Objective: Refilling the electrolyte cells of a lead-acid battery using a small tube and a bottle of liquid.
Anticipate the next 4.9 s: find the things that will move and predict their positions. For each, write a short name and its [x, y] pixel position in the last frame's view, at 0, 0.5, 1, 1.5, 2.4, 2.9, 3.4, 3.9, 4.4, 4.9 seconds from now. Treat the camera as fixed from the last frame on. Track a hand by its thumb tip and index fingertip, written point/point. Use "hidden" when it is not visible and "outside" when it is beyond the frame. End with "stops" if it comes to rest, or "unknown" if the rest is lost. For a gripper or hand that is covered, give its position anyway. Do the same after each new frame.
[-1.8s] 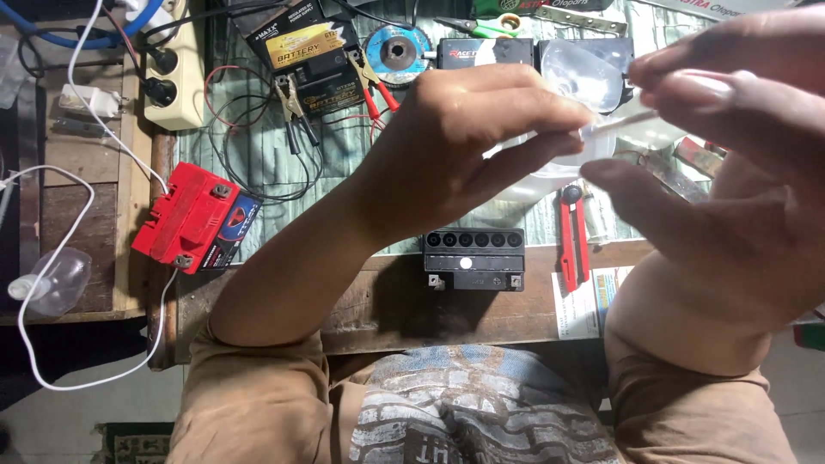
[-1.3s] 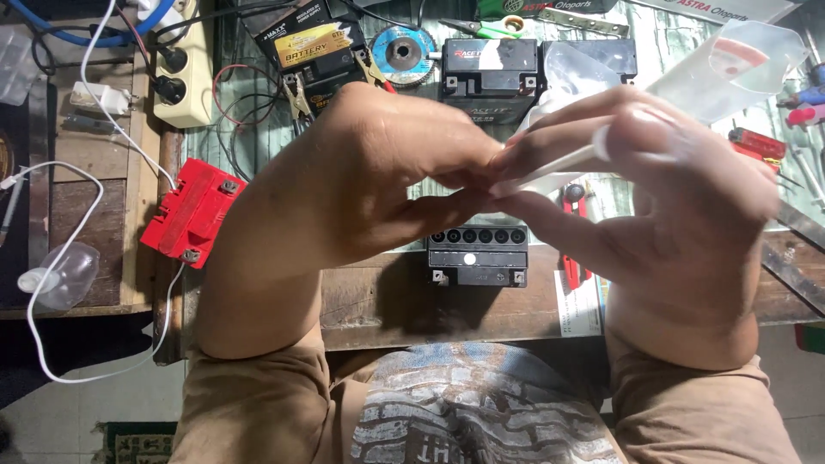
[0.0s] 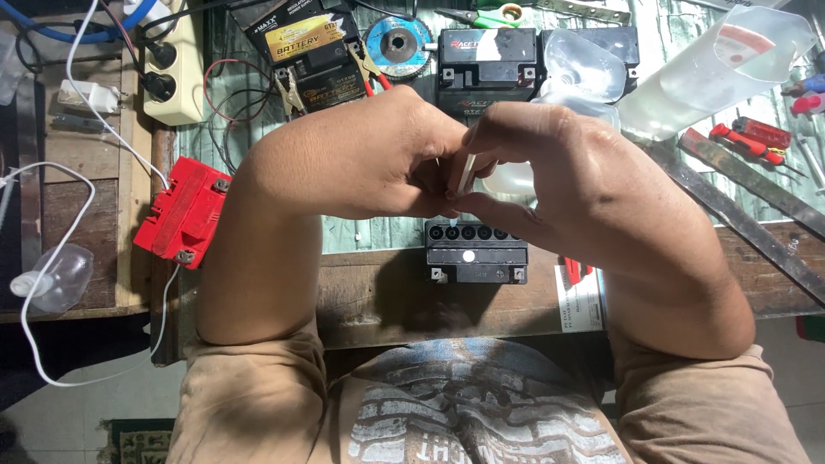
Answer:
thin clear syringe with white plunger: [460, 187] [457, 188] [455, 189] [455, 194] [454, 205] [457, 203] [513, 179] [613, 103] [587, 91] [572, 86]
left hand: [457, 210]/[444, 199] [453, 203]/[441, 197] [460, 209]/[444, 202] [456, 210]/[451, 199] [460, 216]/[450, 202] [464, 212]/[457, 204] [517, 198]/[507, 178] [592, 120]/[620, 70] [588, 110]/[602, 86] [580, 108]/[576, 105]
right hand: [452, 206]/[489, 130] [470, 193]/[458, 154] [469, 187]/[463, 140] [466, 184]/[462, 154] [458, 189]/[466, 196] [463, 199]/[456, 192] [529, 195]/[516, 172] [629, 96]/[663, 94] [603, 61]/[610, 75] [577, 70]/[594, 64]

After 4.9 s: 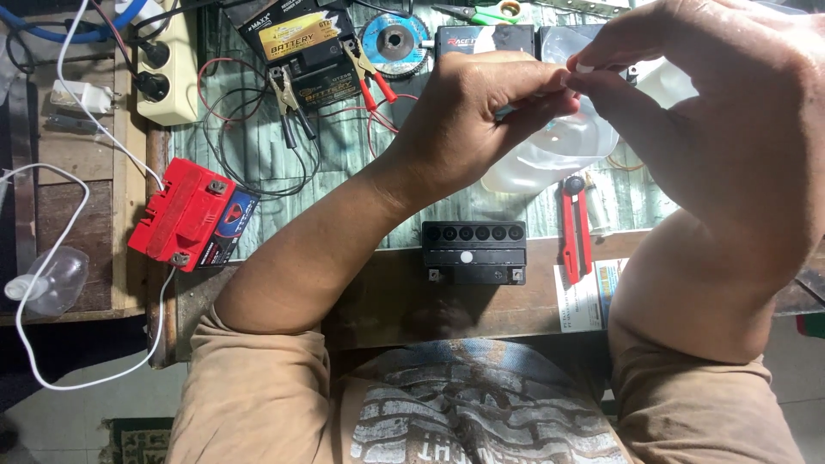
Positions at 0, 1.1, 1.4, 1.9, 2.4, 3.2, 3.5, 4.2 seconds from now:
thin clear syringe with white plunger: [567, 81] [568, 80] [568, 84] [570, 84] [574, 89] [583, 63] [601, 94] [557, 159]
left hand: [576, 104]/[572, 101] [574, 98]/[580, 90] [573, 103]/[578, 92] [577, 104]/[551, 116] [575, 112]/[560, 117] [564, 96]/[559, 76] [568, 111]/[582, 85] [529, 197]/[529, 187]
right hand: [573, 65]/[590, 59] [576, 32]/[614, 51] [578, 22]/[621, 44] [601, 6]/[646, 28] [618, 2]/[663, 38] [551, 75]/[590, 55] [572, 97]/[666, 38] [524, 198]/[686, 99]

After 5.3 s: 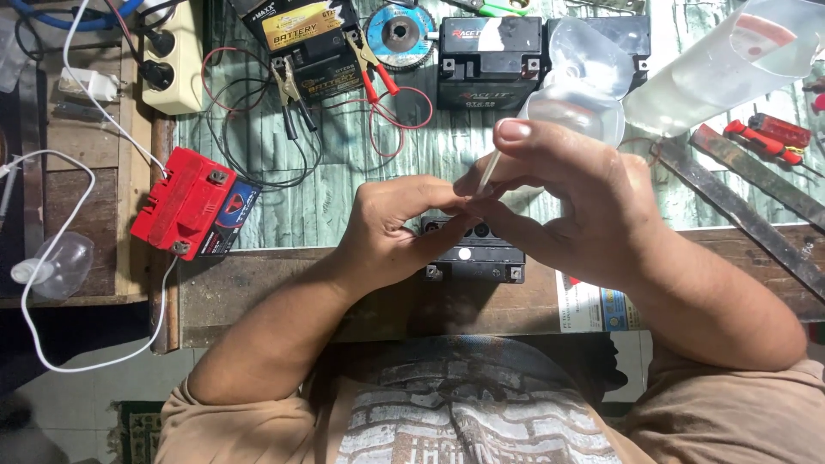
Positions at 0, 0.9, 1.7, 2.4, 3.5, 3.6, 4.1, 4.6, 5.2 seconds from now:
thin clear syringe with white plunger: [482, 188] [462, 199] [463, 208] [455, 215] hidden hidden [642, 118] [601, 75] [590, 77]
left hand: [475, 221]/[479, 200] [457, 223]/[467, 212] [458, 225]/[467, 215] [460, 225]/[467, 217] [460, 227]/[471, 219] [463, 227]/[472, 213] [602, 145]/[627, 101] [585, 107]/[592, 81] [578, 103]/[583, 83]
right hand: [471, 199]/[512, 128] [463, 223]/[466, 151] [466, 218]/[462, 162] [459, 217]/[458, 196] [467, 228]/[467, 214] [479, 229]/[476, 216] [662, 94]/[697, 108] [618, 36]/[653, 33] [605, 39]/[652, 27]

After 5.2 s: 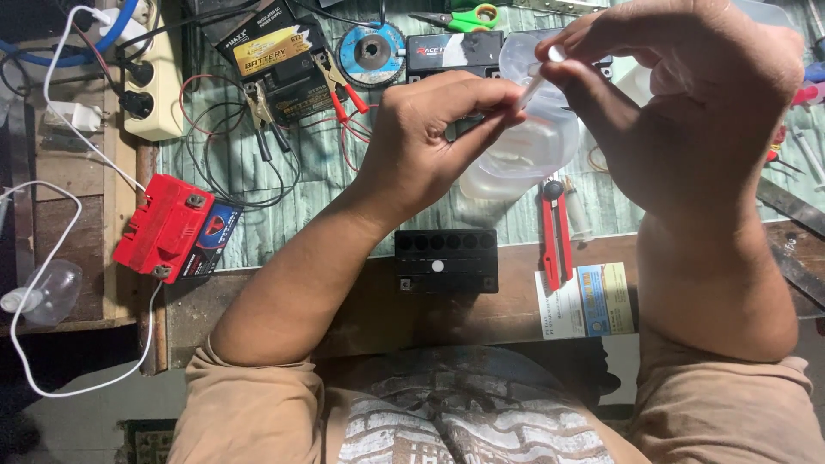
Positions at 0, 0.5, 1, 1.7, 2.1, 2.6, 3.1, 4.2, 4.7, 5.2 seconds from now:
thin clear syringe with white plunger: [528, 94] [526, 98] [529, 100] [534, 105] [543, 106] [553, 106] [559, 105] [597, 261] [446, 223] [447, 225]
left hand: [522, 118]/[525, 99] [518, 123]/[522, 103] [517, 121]/[523, 102] [519, 123]/[523, 107] [519, 127]/[526, 108] [519, 128]/[524, 115] [519, 129]/[527, 113] [508, 261]/[529, 258] [447, 245]/[450, 230] [452, 248]/[453, 225]
right hand: [536, 58]/[578, 45] [547, 45]/[599, 49] [562, 44]/[624, 61] [592, 46]/[643, 69] [616, 54]/[692, 66] [662, 48]/[734, 60] [683, 50]/[724, 52] [622, 270]/[603, 220] [441, 242]/[445, 172] [441, 244]/[428, 193]

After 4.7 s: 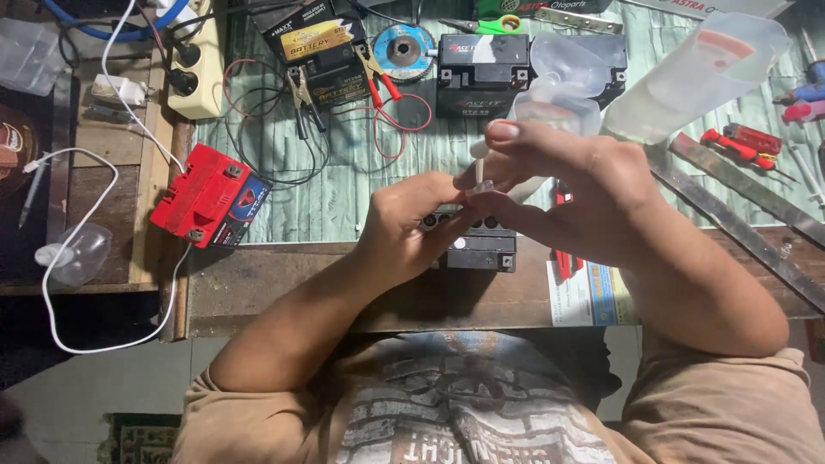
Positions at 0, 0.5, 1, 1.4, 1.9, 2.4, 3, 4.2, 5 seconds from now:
thin clear syringe with white plunger: [482, 187] [482, 190] [473, 190] [471, 185] [471, 186] [467, 188] [464, 192] hidden [605, 107]
left hand: [478, 213]/[482, 198] [481, 217]/[484, 196] [479, 214]/[482, 197] [481, 211]/[480, 205] [481, 211]/[482, 206] [477, 210]/[485, 202] [473, 210]/[483, 199] [475, 211]/[484, 200] [578, 140]/[588, 101]
right hand: [476, 205]/[495, 127] [477, 206]/[478, 146] [473, 204]/[460, 151] [469, 203]/[453, 146] [468, 201]/[461, 151] [471, 200]/[467, 165] [472, 196]/[465, 174] [475, 199]/[470, 189] [580, 100]/[649, 94]

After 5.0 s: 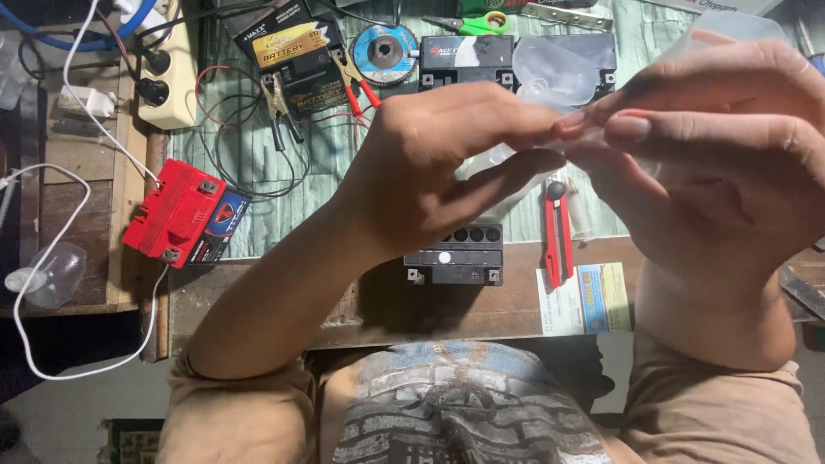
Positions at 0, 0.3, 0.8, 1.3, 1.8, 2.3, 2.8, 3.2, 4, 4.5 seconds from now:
thin clear syringe with white plunger: [583, 134] [575, 79] [547, 90] [550, 95] [556, 96] [559, 100] [566, 101] [562, 101] [616, 202] [501, 219]
left hand: [556, 165]/[564, 126] [563, 122]/[564, 82] [539, 120]/[546, 101] [540, 124]/[544, 104] [540, 124]/[545, 103] [538, 127]/[549, 104] [540, 126]/[550, 109] [541, 124]/[548, 104] [559, 196]/[580, 168] [506, 255]/[514, 229]
right hand: [556, 125]/[628, 126] [546, 80]/[599, 62] [533, 76]/[570, 79] [548, 62]/[581, 77] [564, 53]/[620, 78] [598, 34]/[640, 66] [640, 42]/[700, 68] [633, 62]/[711, 61] unknown

